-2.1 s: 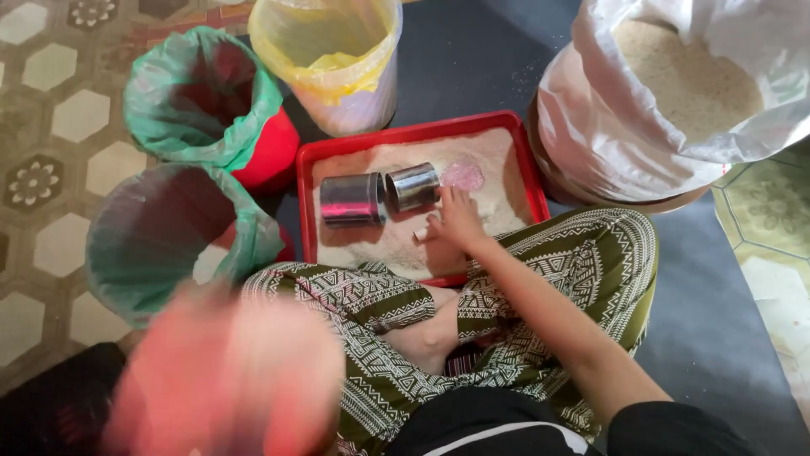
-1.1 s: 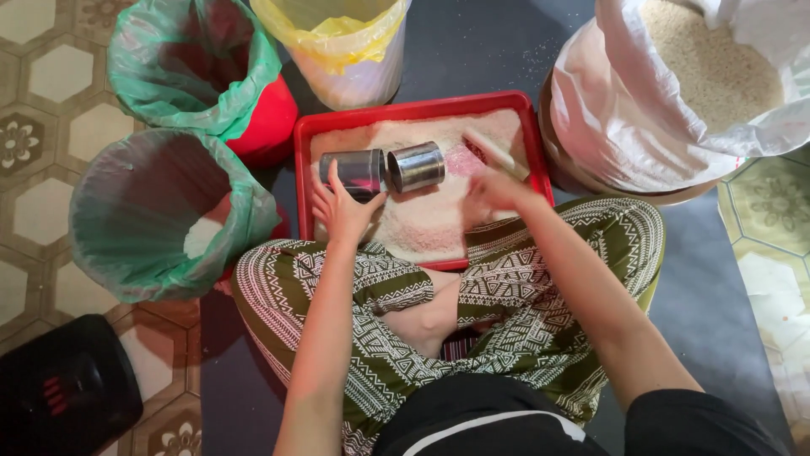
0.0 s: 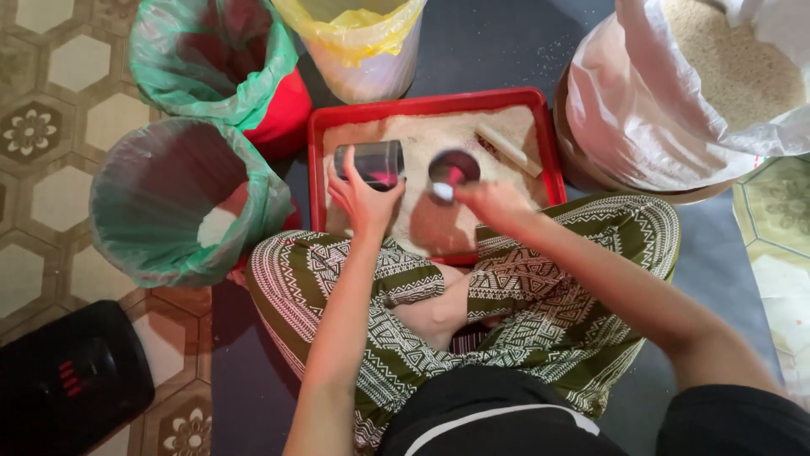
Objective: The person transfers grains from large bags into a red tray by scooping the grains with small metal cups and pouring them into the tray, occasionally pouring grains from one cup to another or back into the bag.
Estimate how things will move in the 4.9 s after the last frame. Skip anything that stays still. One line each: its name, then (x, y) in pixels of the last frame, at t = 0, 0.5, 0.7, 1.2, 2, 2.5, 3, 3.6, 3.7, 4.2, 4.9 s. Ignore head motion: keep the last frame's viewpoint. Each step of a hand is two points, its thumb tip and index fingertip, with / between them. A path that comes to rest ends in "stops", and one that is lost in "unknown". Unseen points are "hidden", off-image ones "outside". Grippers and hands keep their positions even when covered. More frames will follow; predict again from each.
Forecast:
large metal cup: (370, 163) (351, 158) (344, 159) (405, 173) (410, 168) (373, 165) (380, 158) (415, 118) (415, 115) (377, 137) (350, 175)
small metal cup: (453, 175) (408, 199) (417, 161) (480, 168) (470, 168) (445, 168) stops
white leveling stick: (509, 149) (509, 149) (509, 149) (509, 149) (509, 149) (509, 149) (509, 149) (499, 158) (497, 158) (491, 158) (459, 134)
left hand: (402, 184)/(351, 147) (382, 172)/(320, 152) (373, 171)/(307, 155) (428, 208)/(405, 160) (439, 185)/(392, 161) (379, 164)/(337, 179) (397, 162)/(343, 164) (451, 154)/(411, 111) (452, 151)/(414, 107) (414, 155)/(357, 130) (318, 194)/(299, 180)
right hand: (465, 197)/(461, 199) (427, 224)/(421, 214) (432, 189)/(431, 185) (487, 178)/(493, 180) (487, 168)/(484, 173) (445, 189)/(448, 186) (460, 170)/(463, 162) (506, 181)/(516, 170) (504, 182)/(515, 171) (497, 182)/(513, 175) (479, 161)/(483, 144)

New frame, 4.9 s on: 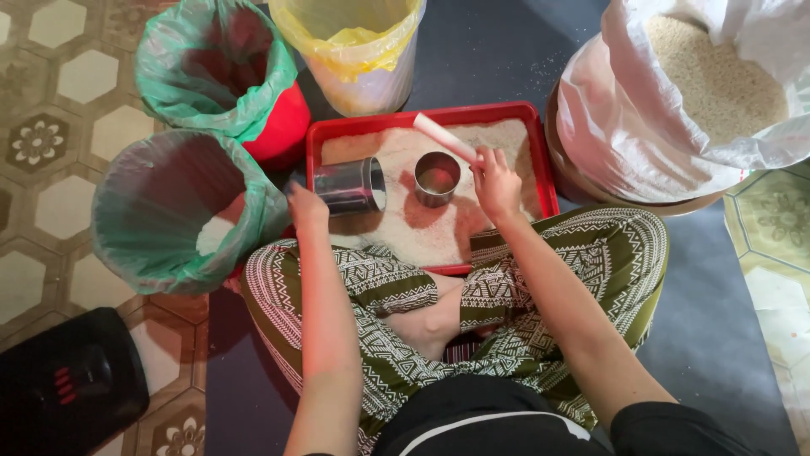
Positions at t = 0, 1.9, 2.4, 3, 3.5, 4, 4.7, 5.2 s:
white leveling stick: (452, 142) (463, 225) stops
left hand: (314, 199)/(296, 184) (314, 214)/(301, 204) (317, 216)/(300, 204) (320, 215)/(300, 204) (321, 217)/(299, 204) (319, 218)/(299, 203) (323, 216)/(300, 204) (307, 189)/(299, 175)
right hand: (472, 168)/(477, 151) (543, 201)/(548, 158) (538, 198)/(555, 170) (519, 197)/(553, 183) (519, 198)/(553, 180) (517, 196)/(550, 182) (527, 196)/(555, 185) (520, 190)/(553, 182)

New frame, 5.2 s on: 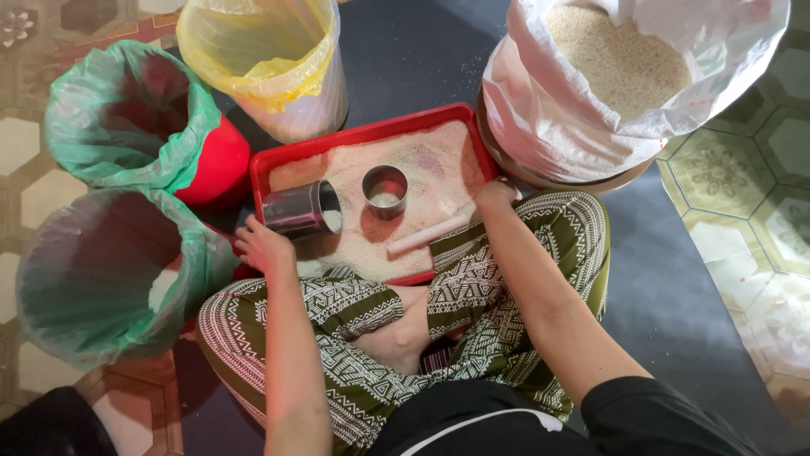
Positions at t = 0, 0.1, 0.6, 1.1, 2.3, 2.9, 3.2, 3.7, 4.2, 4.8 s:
large metal cup: (301, 210) (301, 210) (309, 210) (308, 210) (303, 205) (302, 207) (303, 204) (304, 194) (340, 160) (299, 194)
left hand: (264, 232)/(254, 219) (268, 224)/(254, 206) (307, 207)/(280, 191) (299, 201)/(264, 187) (334, 208)/(304, 177) (333, 202)/(275, 196) (334, 202)/(277, 194) (338, 201)/(276, 184) (375, 190)/(333, 158) (332, 197)/(273, 188)
right hand: (476, 190)/(507, 177) (469, 195)/(505, 177) (474, 198)/(507, 179) (515, 187)/(490, 146) (443, 166)/(462, 142) (393, 213)/(398, 201) (391, 216)/(400, 202) (402, 226)/(407, 209) (397, 223)/(401, 199) (394, 221)/(402, 203)

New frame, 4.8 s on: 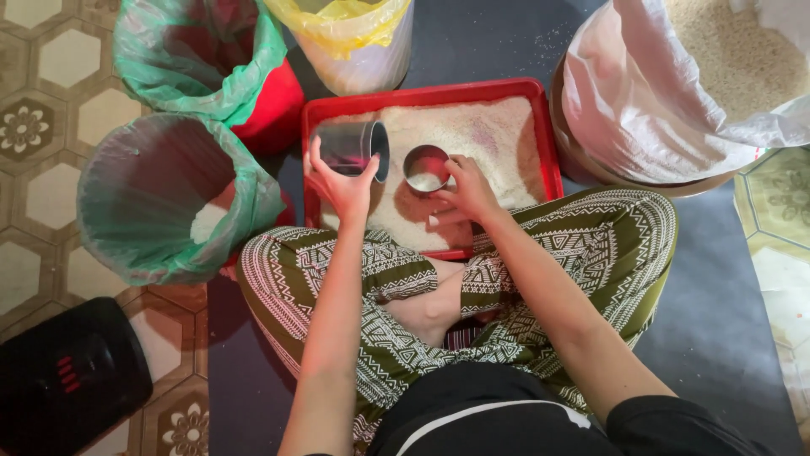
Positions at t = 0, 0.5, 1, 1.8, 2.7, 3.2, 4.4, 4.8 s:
large metal cup: (351, 148) (347, 167) stops
small metal cup: (427, 170) (431, 172) (424, 165) (430, 169) (409, 167) (224, 269) (53, 196) (207, 163)
white leveling stick: (456, 218) (456, 218) (461, 214) (439, 153) (443, 212) (439, 209) (438, 210) (435, 218)
left hand: (379, 159)/(323, 138) (426, 191)/(414, 147) (436, 184)/(436, 183) (432, 203)/(395, 161) (432, 193)/(385, 148) (288, 258)/(180, 258) (20, 212)/(33, 163) (222, 210)/(203, 109)
right hand: (435, 196)/(447, 178) (437, 187)/(454, 167) (465, 212)/(472, 204) (459, 165)/(444, 146) (434, 188)/(432, 176) (443, 224)/(440, 208) (442, 222)/(437, 206) (431, 225)/(432, 215)

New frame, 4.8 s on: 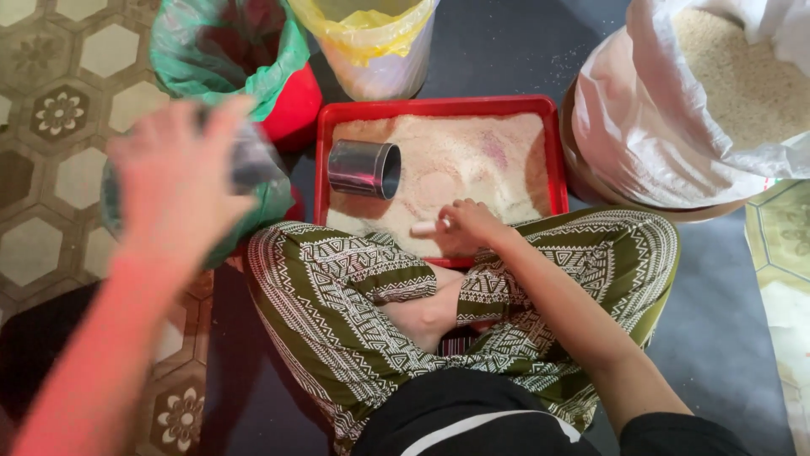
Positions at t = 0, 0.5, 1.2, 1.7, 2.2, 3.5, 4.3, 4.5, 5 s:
large metal cup: (364, 170) (364, 170) (379, 157) (399, 167) (412, 166) (403, 134) (364, 143) (361, 169) (360, 166)
small metal cup: (240, 152) (459, 169) (492, 161) (480, 165) (475, 167) (446, 175) stops
white leveling stick: (445, 227) (457, 229) (457, 229) (457, 229) (457, 229) (452, 228) (450, 225) (445, 198) (456, 150)
left hand: (246, 200)/(240, 103) (452, 195)/(460, 141) (409, 181)/(371, 141) (428, 189)/(390, 149) (421, 168)/(377, 161) (434, 166)/(391, 118) (396, 163)/(354, 128) (390, 177)/(353, 154) (392, 175)/(352, 152)
right hand: (441, 233)/(442, 223) (456, 189)/(457, 179) (485, 166)/(491, 173) (482, 168)/(484, 179) (483, 166)/(479, 175) (442, 237)/(448, 221) (451, 226)/(450, 215) (441, 197)/(442, 190) (449, 154)/(448, 147)

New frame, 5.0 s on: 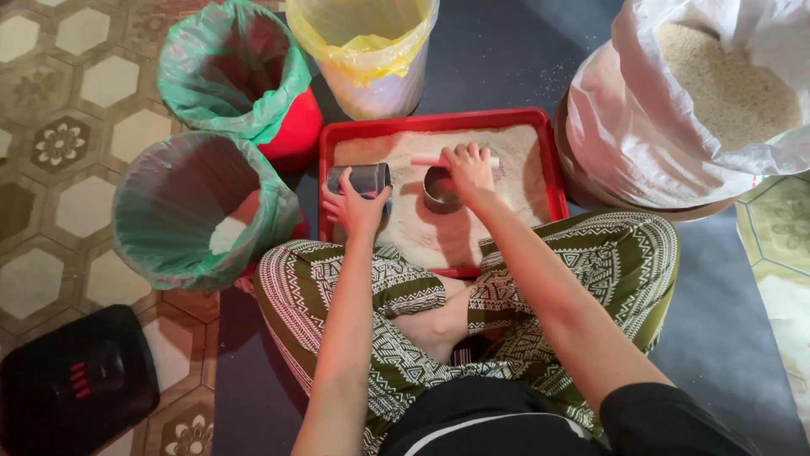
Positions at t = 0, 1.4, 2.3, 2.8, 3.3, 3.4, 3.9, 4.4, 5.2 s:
small metal cup: (442, 189) (407, 185) (148, 276) (138, 224) (183, 189) (273, 200) (452, 181) (467, 186) (470, 186)
white leveling stick: (453, 161) (443, 242) stops
red bucket with green liner: (205, 212) (205, 212) (205, 212) (205, 212) (205, 212) (205, 212) (205, 212) (213, 176) (222, 184)
left hand: (391, 189)/(350, 168) (433, 206)/(384, 162) (193, 284)/(96, 252) (153, 261)/(121, 199) (210, 228)/(148, 148) (293, 227)/(243, 142) (348, 163)/(301, 130) (292, 183)/(283, 186) (392, 188)/(380, 171)
right hand: (447, 165)/(446, 159) (444, 206)/(451, 190) (443, 244)/(445, 228) (443, 244)/(445, 227) (439, 240)/(442, 222) (424, 227)/(427, 204) (454, 201)/(463, 202) (455, 203)/(460, 198) (459, 203)/(467, 200)

